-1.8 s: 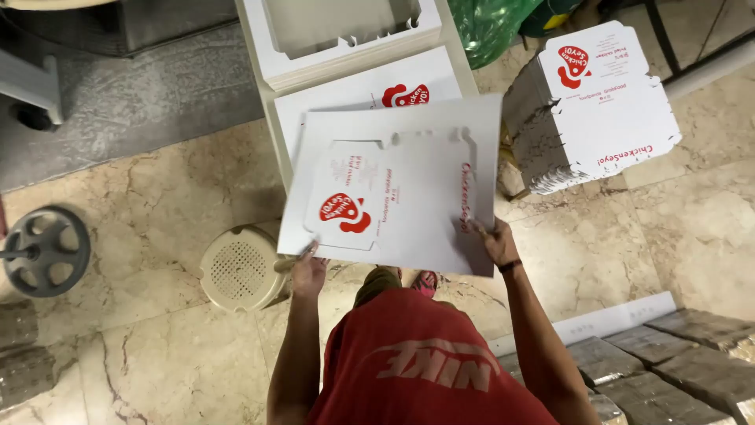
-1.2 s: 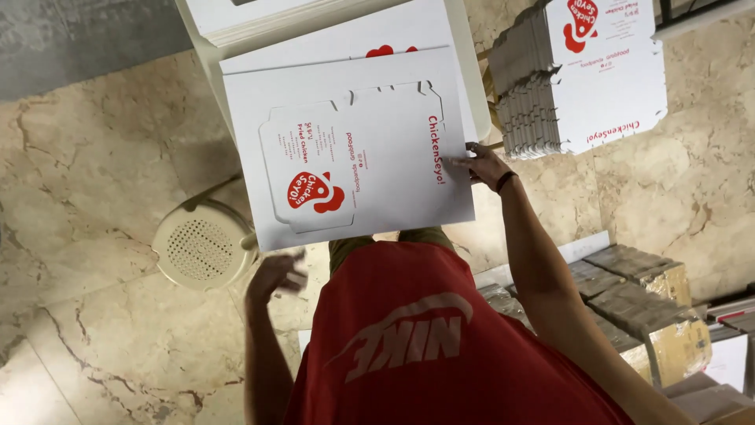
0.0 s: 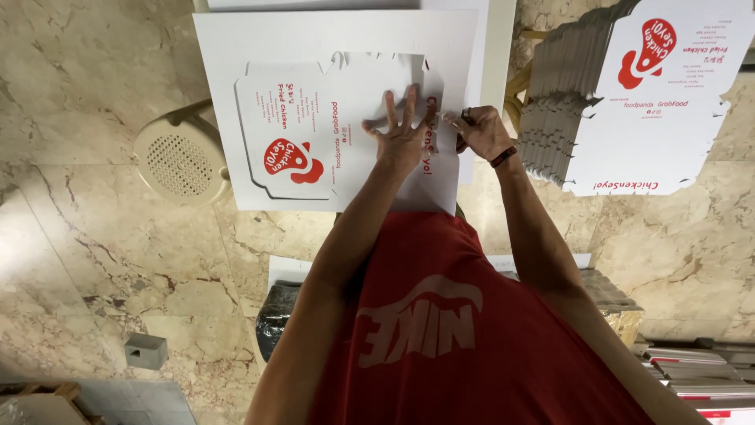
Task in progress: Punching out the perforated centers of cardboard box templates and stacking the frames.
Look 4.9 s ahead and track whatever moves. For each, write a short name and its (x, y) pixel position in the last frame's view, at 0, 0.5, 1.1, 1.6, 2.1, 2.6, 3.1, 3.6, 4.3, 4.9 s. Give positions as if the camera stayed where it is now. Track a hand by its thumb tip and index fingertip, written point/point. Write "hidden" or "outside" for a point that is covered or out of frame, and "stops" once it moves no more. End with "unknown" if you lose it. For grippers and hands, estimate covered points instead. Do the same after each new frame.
left hand: (427, 149)/(433, 110) (428, 157)/(430, 108) (430, 161)/(430, 108) (428, 169)/(430, 116) (422, 195)/(428, 142) (438, 171)/(430, 124) (428, 174)/(438, 124) (411, 175)/(441, 133) (390, 173)/(428, 142) (383, 178)/(422, 142)
right hand: (453, 116)/(456, 134) (441, 149)/(447, 158) (440, 146)/(443, 154) (434, 169)/(455, 185) (439, 194)/(429, 196) (449, 180)/(441, 192) (434, 178)/(428, 186) (432, 188)/(430, 202) (427, 188)/(419, 202) (407, 189)/(403, 201)

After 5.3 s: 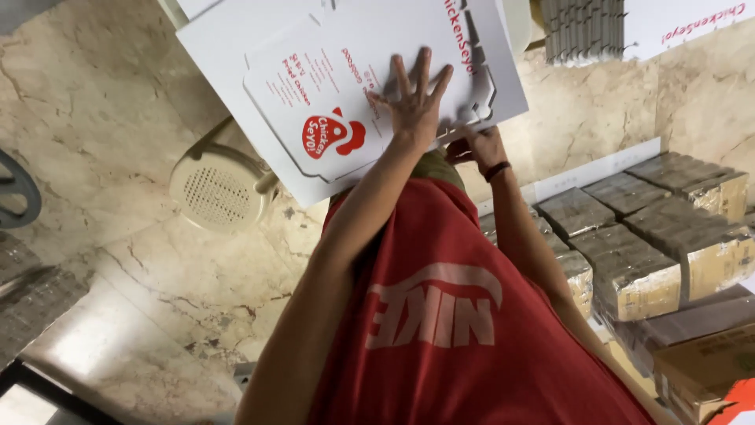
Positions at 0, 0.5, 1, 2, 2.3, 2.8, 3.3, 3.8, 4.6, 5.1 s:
white cardboard template sheet (outer frame): (354, 73) (359, 83) (356, 83) (357, 73) (361, 56) (364, 54) (371, 54) outside outside outside
left hand: (422, 120)/(449, 65) (395, 135)/(409, 83) (391, 135)/(407, 81) (359, 121)/(346, 82) (301, 167)/(251, 159) (310, 163)/(280, 167) (304, 180)/(270, 180) (235, 102)/(201, 110) outside outside
right hand: (458, 127)/(448, 134) (414, 141)/(407, 166) (417, 139)/(407, 158) (409, 158)/(410, 177) (489, 76)/(502, 70) (470, 35)/(496, 2) (493, 28)/outside outside outside outside

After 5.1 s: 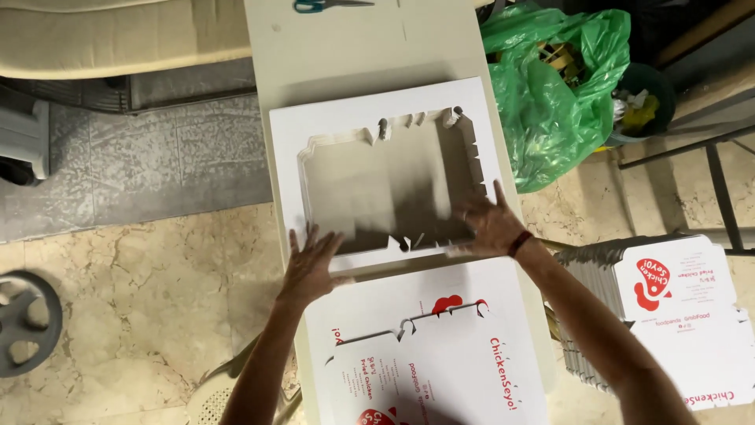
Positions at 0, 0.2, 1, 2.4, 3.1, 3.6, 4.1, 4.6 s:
die-cut ChickenSeyo box blank: (425, 375) (425, 375) (426, 386) (708, 345) (660, 319) (679, 317) (671, 316) (671, 316)
left hand: (351, 280)/(347, 234) (335, 272)/(338, 256) (339, 385)/(299, 366) (690, 264)/(715, 248) (626, 270)/(614, 243) (595, 265)/(593, 245) (400, 217)/(401, 204) (430, 121)/(446, 109)
right hand: (457, 249)/(457, 217) (467, 246)/(469, 240) (516, 356)/(524, 330) outside (720, 377)/(747, 388) (729, 381)/outside (482, 210)/(490, 195) (472, 187)/(481, 166)

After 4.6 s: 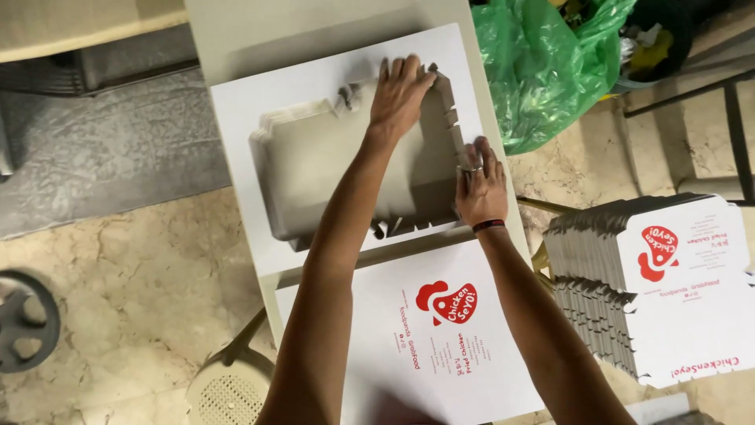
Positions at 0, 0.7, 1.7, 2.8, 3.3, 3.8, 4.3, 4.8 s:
left hand: (409, 92)/(428, 76) (420, 73)/(428, 74) (329, 91)/(352, 86) (341, 90)/(366, 86) (319, 387)/(288, 367) outside/(312, 419) stops
right hand: (461, 168)/(470, 143) (465, 169)/(473, 143) (465, 167)/(472, 141) (455, 167)/(471, 142) (489, 153)/(514, 137) (529, 386)/(539, 381) (529, 374)/(539, 374) (528, 382)/(535, 380)

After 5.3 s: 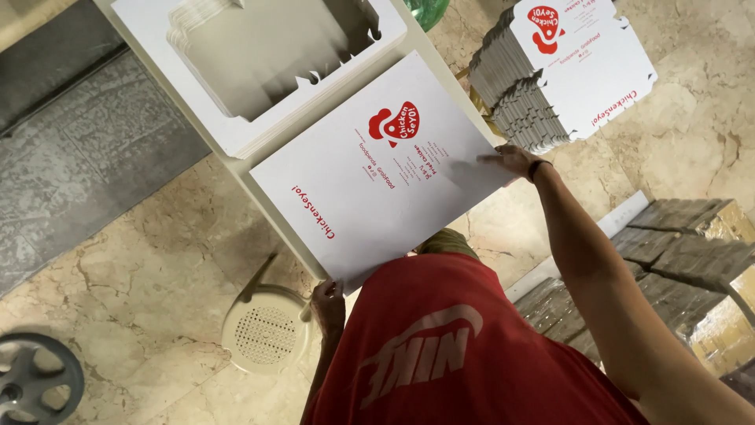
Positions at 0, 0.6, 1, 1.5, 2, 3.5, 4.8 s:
white perforated ChickenSeyo template sheet: (380, 171) (379, 178) (391, 186) (396, 188) (393, 186) (403, 197) (389, 196)
left hand: (342, 281)/(334, 277) (340, 278)/(329, 276) (351, 293)/(338, 291) (358, 288)/(331, 288) (447, 164)/(422, 127) (411, 243)/(410, 204) (410, 229)/(430, 189)
right hand: (496, 158)/(487, 157) (478, 181)/(477, 178) (482, 177)/(479, 180) (487, 186)/(488, 190) (484, 180)/(483, 186) (514, 184)/(501, 201) (455, 243)/(448, 238)

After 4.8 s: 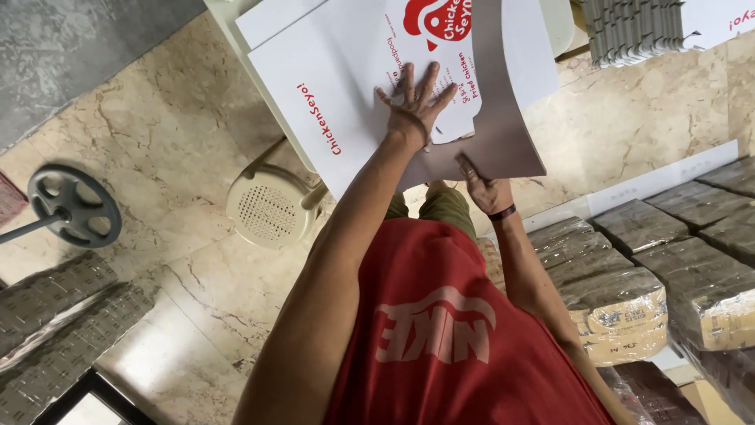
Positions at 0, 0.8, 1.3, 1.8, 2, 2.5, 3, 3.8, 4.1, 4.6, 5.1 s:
white perforated ChickenSeyo template sheet: (395, 83) (419, 83) (423, 78) (419, 89) (413, 85) (425, 91) (414, 62) (397, 128) (427, 135) (428, 109) (407, 89)
left hand: (417, 131)/(454, 82) (423, 134)/(459, 87) (424, 139)/(455, 89) (392, 164)/(427, 138) (387, 155)/(430, 138) (385, 143)/(425, 130) (333, 72)/(316, 41) (394, 226)/(389, 231) (468, 217)/(456, 216) (363, 202)/(366, 197) (377, 197)/(378, 190)
right hand: (466, 159)/(460, 151) (459, 139)/(458, 139) (466, 141)/(468, 145) (435, 156)/(442, 149) (427, 168)/(431, 172) (439, 157)/(441, 153) (423, 167)/(421, 162) (512, 105)/(510, 93) (543, 153)/(558, 139) (540, 121)/(551, 99) (537, 49)/(546, 39)

